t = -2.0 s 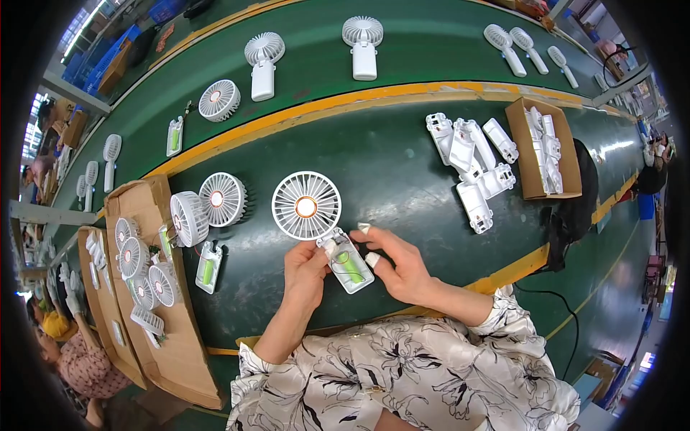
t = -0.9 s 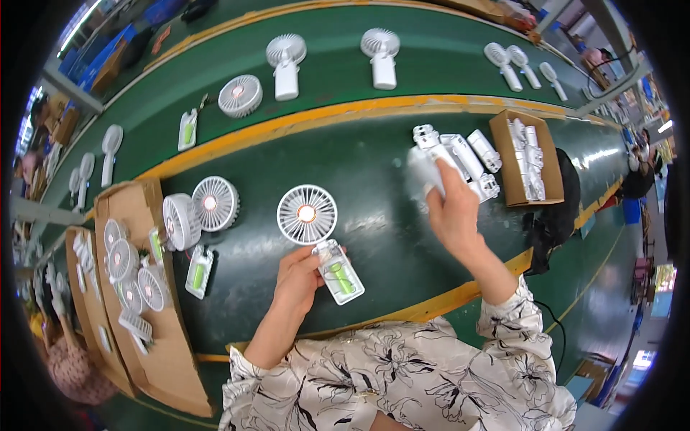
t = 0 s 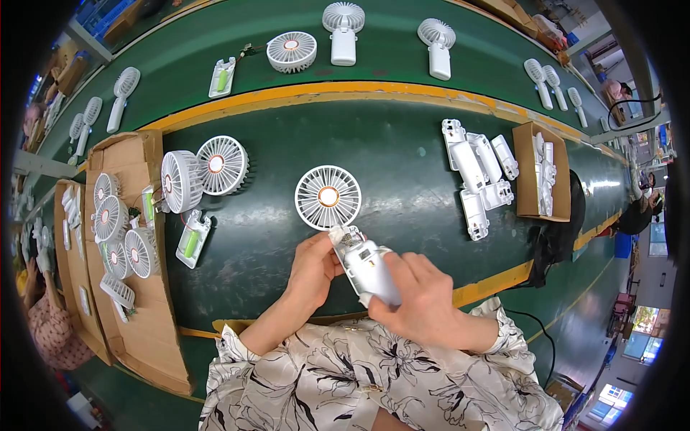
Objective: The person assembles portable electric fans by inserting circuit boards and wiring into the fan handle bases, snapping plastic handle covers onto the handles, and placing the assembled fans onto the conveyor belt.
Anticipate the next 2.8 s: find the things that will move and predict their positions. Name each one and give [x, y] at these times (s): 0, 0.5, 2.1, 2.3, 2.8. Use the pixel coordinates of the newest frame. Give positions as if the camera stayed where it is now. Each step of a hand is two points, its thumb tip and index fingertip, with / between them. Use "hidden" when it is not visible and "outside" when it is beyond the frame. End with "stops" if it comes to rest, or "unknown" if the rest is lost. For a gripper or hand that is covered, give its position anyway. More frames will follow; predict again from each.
white handheld fan: [339, 224] [340, 223] [335, 219] [336, 205] [247, 42]
white handle cover: [372, 275] [356, 256] [359, 255] [360, 245] hidden
left hand: [337, 229]/[353, 232] [328, 224]/[349, 226] [352, 248]/[354, 222] [351, 227]/[359, 203] [265, 48]/[241, 39]
right hand: [383, 295]/[390, 256] [362, 274]/[372, 245] [349, 265]/[345, 253] [353, 250]/[341, 244] [395, 244]/[396, 216]

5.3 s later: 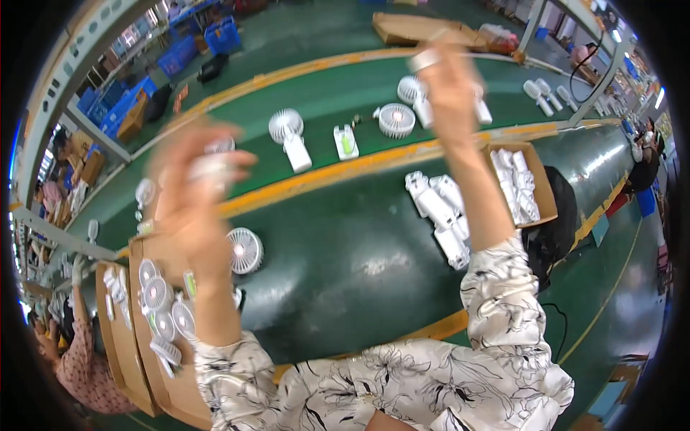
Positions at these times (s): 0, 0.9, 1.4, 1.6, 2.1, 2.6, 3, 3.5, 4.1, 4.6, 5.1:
round white fan head: [396, 120] [397, 154] [354, 250] [351, 261] [346, 266] [323, 245] [336, 252] [341, 256] [327, 248] [327, 250] [326, 253]
handle base with green battery: [345, 142] [334, 216] [336, 301] [342, 313] [340, 315] [328, 306] [339, 313] [346, 317] [347, 303] [354, 305] [356, 309]
small green circuit board: [356, 120] [347, 176] [365, 298] [370, 307] [366, 304] [340, 280] [333, 288] [335, 292] [345, 300] [348, 287] [350, 285]
left hand: [202, 196]/[194, 156] [343, 205]/[345, 196] [345, 299]/[344, 282] [353, 312]/[353, 295] [342, 293]/[344, 291] [321, 275]/[330, 278] [334, 285]/[345, 283] [342, 290]/[352, 290] [329, 278]/[342, 276] stops
right hand: [448, 123]/[458, 117] [404, 144]/[418, 122] [349, 224]/[346, 209] [340, 242]/[335, 231] [333, 252]/[333, 239] [369, 279]/[366, 263] [350, 286]/[349, 277] [354, 288]/[348, 282] [358, 301]/[356, 295] [360, 285]/[355, 279] [362, 282]/[355, 277]

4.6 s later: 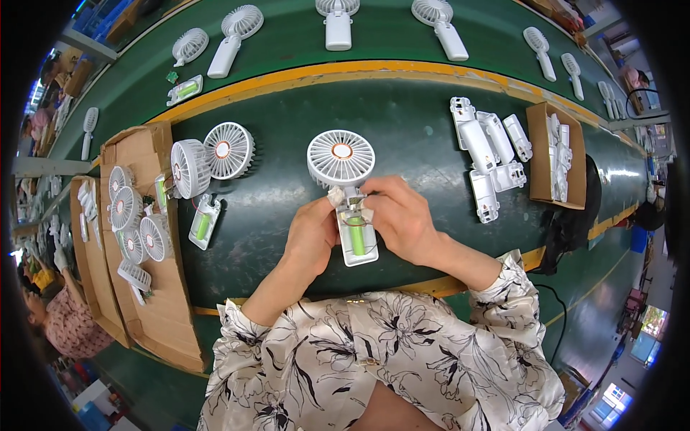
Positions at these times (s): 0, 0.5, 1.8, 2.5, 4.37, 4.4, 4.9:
round white fan head: [341, 158] [341, 162] [342, 166] [351, 168] [303, 153] [302, 152] [320, 159]
handle base with green battery: [357, 232] [356, 237] [358, 239] [361, 239] [337, 215] [335, 216] [346, 224]
small green circuit board: [355, 209] [354, 207] [353, 216] [356, 219] [331, 197] [329, 197] [338, 204]
handle base with green battery: [184, 91] [184, 91] [184, 91] [184, 91] [184, 91] [184, 91] [301, 56]
left hand: [334, 191]/[353, 193] [334, 196]/[353, 195] [342, 204]/[358, 206] [354, 220]/[364, 213] [327, 196]/[333, 183] [327, 195]/[334, 184] [337, 202]/[345, 198]
right hand: [375, 212]/[372, 204] [378, 208]/[371, 201] [377, 227]/[374, 216] [380, 228]/[378, 219] [370, 246]/[362, 214] [369, 246]/[362, 215] [315, 66]/[317, 46]

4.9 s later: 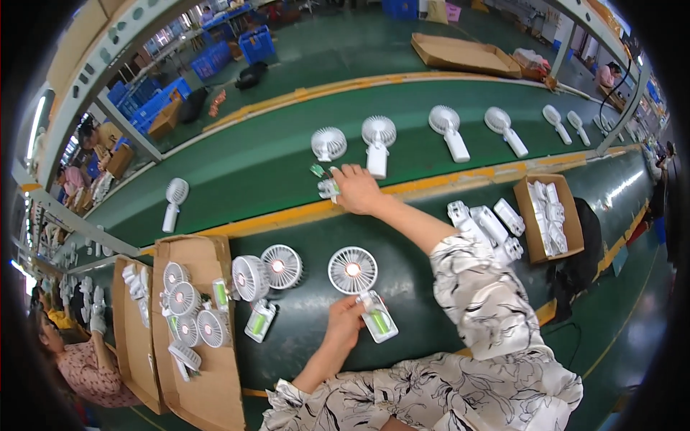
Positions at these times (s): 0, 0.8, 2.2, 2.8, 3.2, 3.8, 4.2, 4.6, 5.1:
round white fan head: [353, 269] [364, 266] [348, 274] [340, 276] [333, 276] [330, 275] [337, 267] [353, 263] [354, 266]
handle base with green battery: [377, 318] [391, 310] [366, 311] [355, 311] [345, 307] [348, 308] [356, 300] [382, 289] [379, 291]
white handle cover: [473, 235] [473, 235] [397, 273] [388, 315] [368, 312] [366, 312] [368, 308] [381, 299] [380, 298]
handle base with green battery: [331, 189] [293, 317] stops
left hand: [369, 301]/[375, 297] [358, 300]/[364, 294] [362, 302]/[370, 297] [361, 297]/[374, 296] [356, 293]/[374, 295] [377, 304]/[382, 297] [368, 297]/[375, 292] stops
right hand: [342, 194]/[341, 178] [394, 263]/[399, 242] [419, 289]/[409, 264] [403, 337]/[406, 305] [388, 334]/[389, 305] [390, 332]/[390, 302] [385, 329]/[388, 300] [377, 325]/[382, 314] [369, 324]/[377, 314]

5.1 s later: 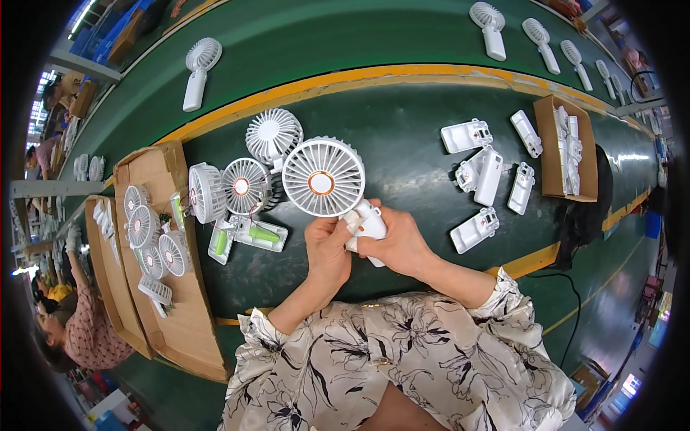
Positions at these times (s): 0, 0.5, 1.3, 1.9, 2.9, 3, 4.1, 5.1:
round white fan head: [323, 177] [324, 158] [481, 26] stops
handle base with green battery: [368, 232] [366, 220] [507, 55] stops
white handle cover: [368, 230] [366, 220] [507, 55] stops
round white fan head: [274, 136] [274, 136] [270, 138] [378, 196] [373, 181] [369, 183] [345, 175] [377, 189]
handle base with green battery: [260, 234] [260, 234] [260, 234] [282, 230] [341, 248] [343, 248] [340, 251] [353, 268]
small green circuit board: hidden hidden hidden [319, 221] [379, 241] [380, 237] [342, 227] [348, 240]
left hand: [353, 214]/[361, 198] [365, 206]/[367, 185] [360, 251]/[369, 230] [299, 248]/[297, 236] [342, 244]/[353, 225] [347, 245]/[358, 226] [336, 210]/[352, 214] [360, 234]/[372, 235]
right hand: [351, 244]/[361, 229] [364, 227]/[359, 213] [279, 129]/[277, 81] [409, 215]/[401, 198] [380, 169]/[374, 144] [375, 168]/[369, 143] [358, 236]/[361, 224] [372, 243]/[353, 229]

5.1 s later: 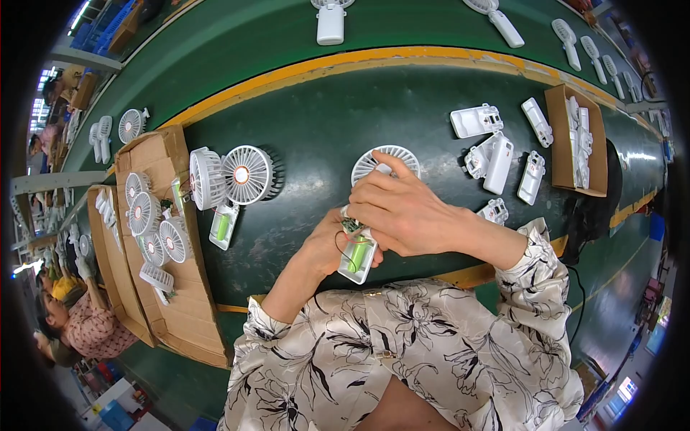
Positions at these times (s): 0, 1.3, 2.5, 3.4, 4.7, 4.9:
round white fan head: [384, 172] [345, 147] [348, 147] [356, 150] stops
handle base with green battery: [357, 254] [364, 222] [381, 220] [378, 221] [377, 226] [377, 228]
small green circuit board: [353, 225] [358, 215] [364, 191] [367, 197] [370, 204] [369, 205]
left hand: [365, 218]/[377, 220] [344, 186]/[361, 183] [350, 182]/[368, 181] [354, 185]/[371, 189] [360, 194]/[373, 187] [364, 198]/[374, 190]
right hand: [377, 228]/[357, 214] [380, 219]/[379, 214] [389, 191]/[378, 186] [391, 206]/[383, 195] stops

